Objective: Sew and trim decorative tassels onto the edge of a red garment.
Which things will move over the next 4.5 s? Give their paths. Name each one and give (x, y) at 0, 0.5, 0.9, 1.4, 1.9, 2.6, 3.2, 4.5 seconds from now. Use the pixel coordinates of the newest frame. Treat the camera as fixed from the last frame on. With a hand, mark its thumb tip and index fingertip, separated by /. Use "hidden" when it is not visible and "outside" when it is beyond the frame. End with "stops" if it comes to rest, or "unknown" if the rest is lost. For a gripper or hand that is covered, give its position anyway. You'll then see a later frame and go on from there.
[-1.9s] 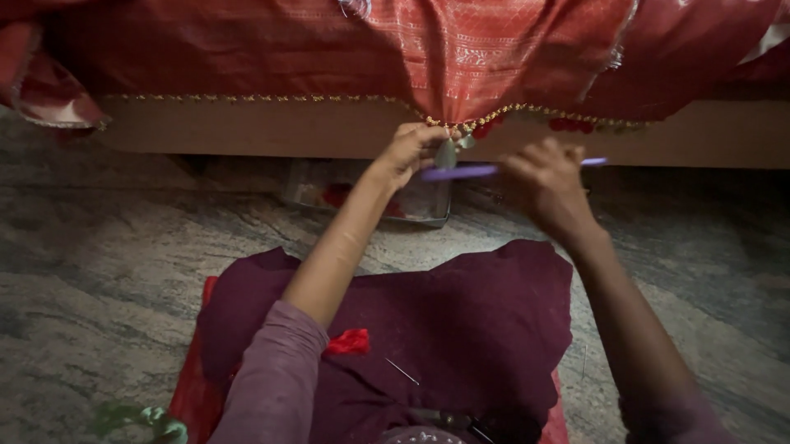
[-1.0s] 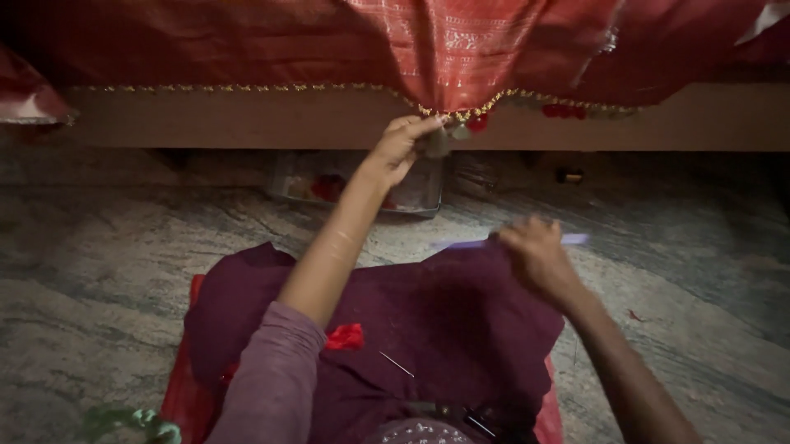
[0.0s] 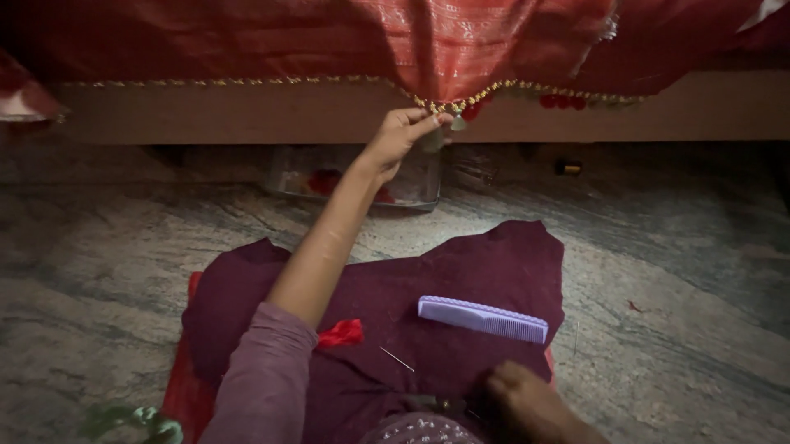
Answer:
black-handled scissors: (454, 406) (465, 404) (499, 364) (546, 172) (523, 151) (524, 153) (527, 152) (454, 407)
red garment with tasseled edge: (439, 46) (438, 53) (436, 48) (434, 36) (436, 33) (439, 30) (442, 29) (447, 30)
left hand: (439, 117)/(450, 120) (435, 113)/(448, 118) (428, 125)/(442, 131) (426, 133)/(439, 136) (427, 138)/(436, 140) (429, 135)/(440, 139) (430, 135)/(441, 139) (347, 155)/(342, 158)
right hand: (501, 392)/(492, 381) (510, 425)/(498, 402) (522, 390)/(528, 374) (563, 224)/(590, 208) (538, 200)/(562, 177) (539, 202)/(580, 184) (540, 198)/(576, 183) (494, 422)/(482, 413)

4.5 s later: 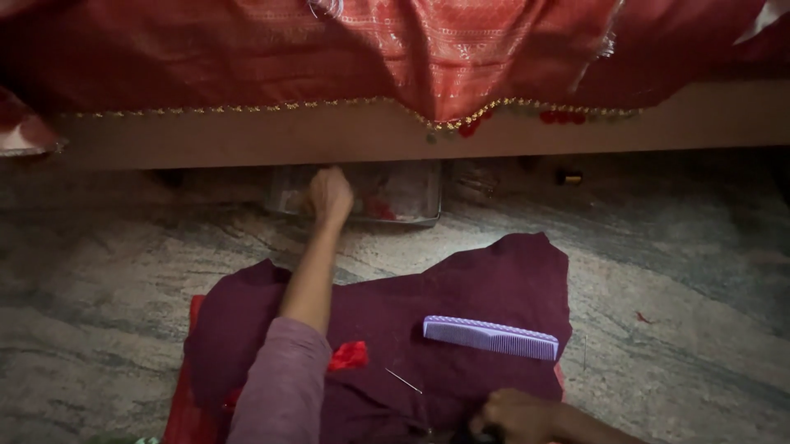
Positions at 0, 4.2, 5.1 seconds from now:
black-handled scissors: (459, 434) (417, 434) (417, 434)
red garment with tasseled edge: (441, 54) (435, 72) (417, 48)
left hand: (345, 177)/(340, 181) (376, 105)/(403, 96) (425, 123)/(424, 116)

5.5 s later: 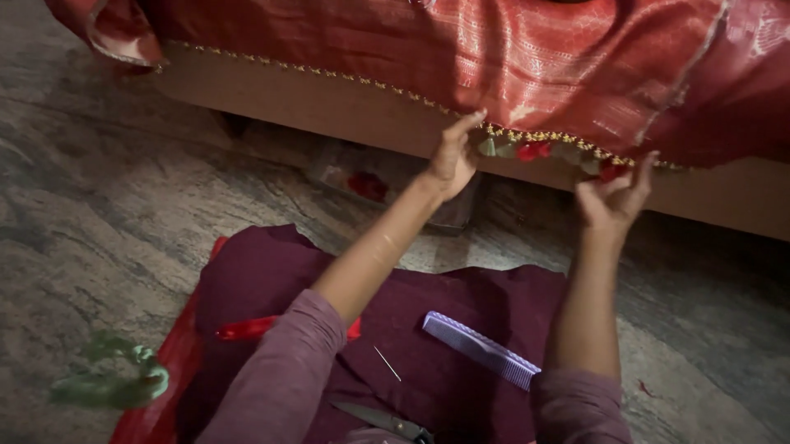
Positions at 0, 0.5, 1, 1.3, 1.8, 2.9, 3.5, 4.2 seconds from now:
left hand: (479, 115)/(487, 113) (472, 106)/(479, 118) (491, 139)/(493, 121) (496, 131)/(498, 127) (497, 134)/(496, 130) (498, 135)/(496, 131) (497, 131)/(492, 130) (480, 114)/(489, 119)
right hand: (655, 156)/(624, 143) (730, 158)/(716, 142) (723, 157)/(712, 147) (720, 156)/(713, 150) (709, 162)/(703, 156) (701, 166)/(696, 156) (703, 167)/(697, 154) (708, 172)/(697, 157)

